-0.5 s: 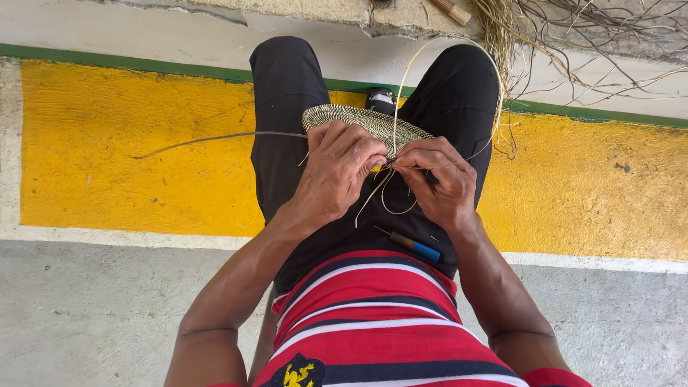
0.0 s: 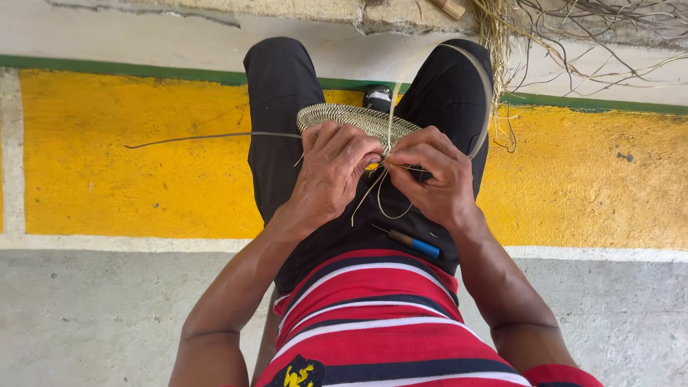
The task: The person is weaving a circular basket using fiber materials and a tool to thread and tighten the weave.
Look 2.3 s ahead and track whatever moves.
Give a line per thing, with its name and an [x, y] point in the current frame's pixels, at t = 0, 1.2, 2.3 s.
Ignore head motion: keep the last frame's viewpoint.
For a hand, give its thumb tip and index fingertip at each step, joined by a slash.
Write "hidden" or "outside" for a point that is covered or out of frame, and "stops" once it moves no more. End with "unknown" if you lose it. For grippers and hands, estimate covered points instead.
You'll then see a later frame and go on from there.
round woven basket: [361, 125] [356, 135] [381, 136]
pale fiber weaving strand: [400, 81] [404, 180] [376, 125]
left hand: [378, 160]/[381, 149] [375, 186]/[382, 170] [373, 177]/[391, 159]
right hand: [389, 166]/[395, 157] [377, 109]/[386, 116] [378, 62]/[387, 77]

